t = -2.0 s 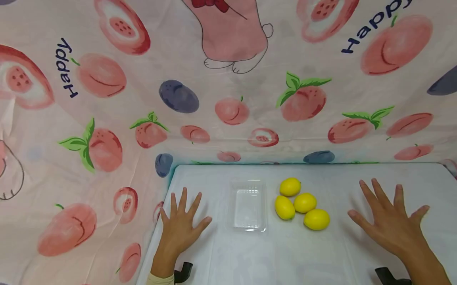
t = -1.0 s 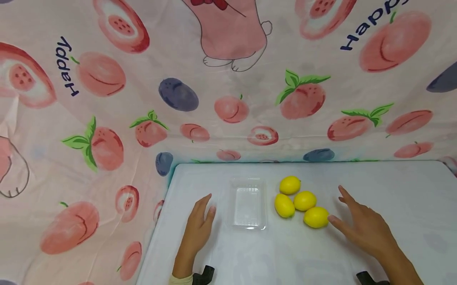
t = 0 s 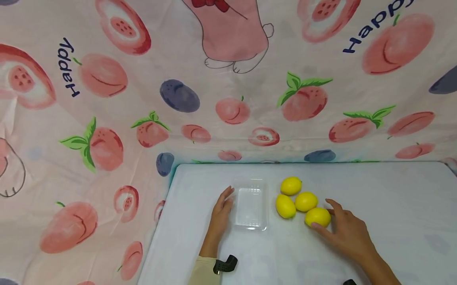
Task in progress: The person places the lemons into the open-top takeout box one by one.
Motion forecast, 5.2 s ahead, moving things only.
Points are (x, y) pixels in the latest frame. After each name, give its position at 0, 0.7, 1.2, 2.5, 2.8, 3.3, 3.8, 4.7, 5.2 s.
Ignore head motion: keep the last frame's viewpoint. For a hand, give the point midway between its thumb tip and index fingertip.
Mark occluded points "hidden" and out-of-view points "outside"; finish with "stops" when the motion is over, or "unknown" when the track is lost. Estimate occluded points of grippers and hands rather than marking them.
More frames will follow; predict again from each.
yellow lemon: (318, 218) (317, 221) (318, 222) (315, 212) (309, 207) (290, 197) (269, 192) (250, 189) (244, 188)
right hand: (319, 213) (316, 220) (315, 220) (312, 210) (305, 206) (288, 196) (268, 191) (249, 188) (244, 187)

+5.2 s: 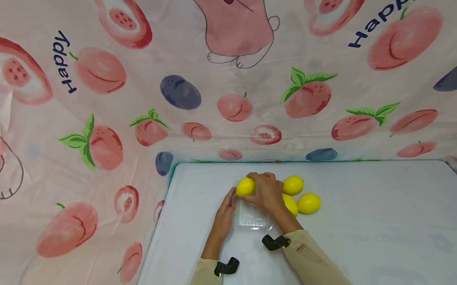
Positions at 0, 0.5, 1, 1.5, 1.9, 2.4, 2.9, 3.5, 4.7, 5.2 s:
right hand: (245, 185) (244, 187) (245, 189) (245, 189) (245, 189) (247, 186) (270, 176) (302, 178) (309, 195) (308, 198)

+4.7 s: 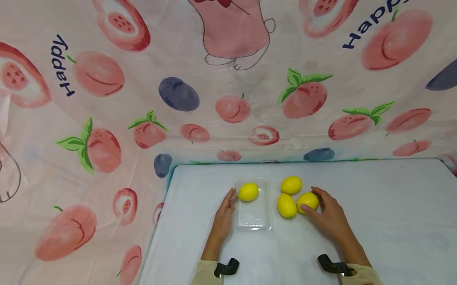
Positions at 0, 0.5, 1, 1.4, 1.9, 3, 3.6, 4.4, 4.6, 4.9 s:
yellow lemon: (308, 203) (308, 203) (308, 202) (309, 203) (310, 202) (282, 199) (264, 198) (249, 201) (249, 203) (248, 205)
right hand: (307, 196) (306, 199) (306, 199) (307, 199) (308, 197) (279, 196) (261, 197) (247, 198) (246, 200) (246, 203)

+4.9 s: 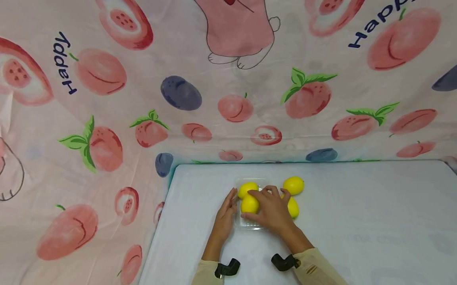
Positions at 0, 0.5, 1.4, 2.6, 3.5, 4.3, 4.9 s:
right hand: (247, 203) (244, 208) (243, 206) (256, 200) (284, 199) (284, 206) (283, 206)

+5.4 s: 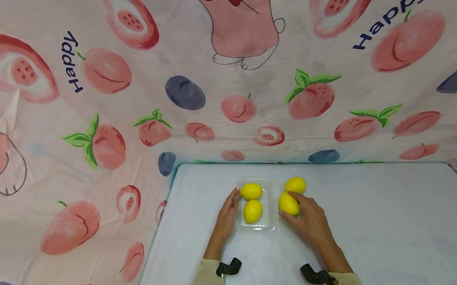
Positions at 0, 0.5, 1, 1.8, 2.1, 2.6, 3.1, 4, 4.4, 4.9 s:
yellow lemon: (289, 204) (280, 204) (269, 207) (264, 208) (263, 212) (263, 216) stops
right hand: (285, 202) (276, 202) (265, 206) (261, 208) (259, 207) (259, 209) (258, 213) (261, 209) (275, 196) (298, 179)

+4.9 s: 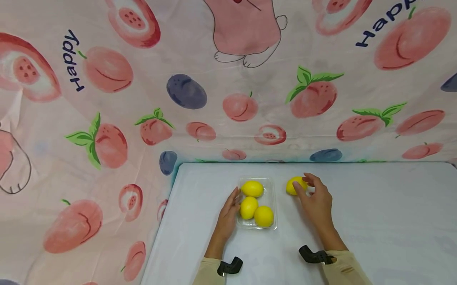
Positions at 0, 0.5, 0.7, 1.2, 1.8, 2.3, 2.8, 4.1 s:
yellow lemon: (296, 186) (297, 186) (296, 186) (296, 185) (294, 189) (287, 187) (271, 191) (265, 196)
right hand: (300, 178) (304, 175) (302, 176) (298, 179) (293, 183) (284, 183) (268, 189) (264, 191)

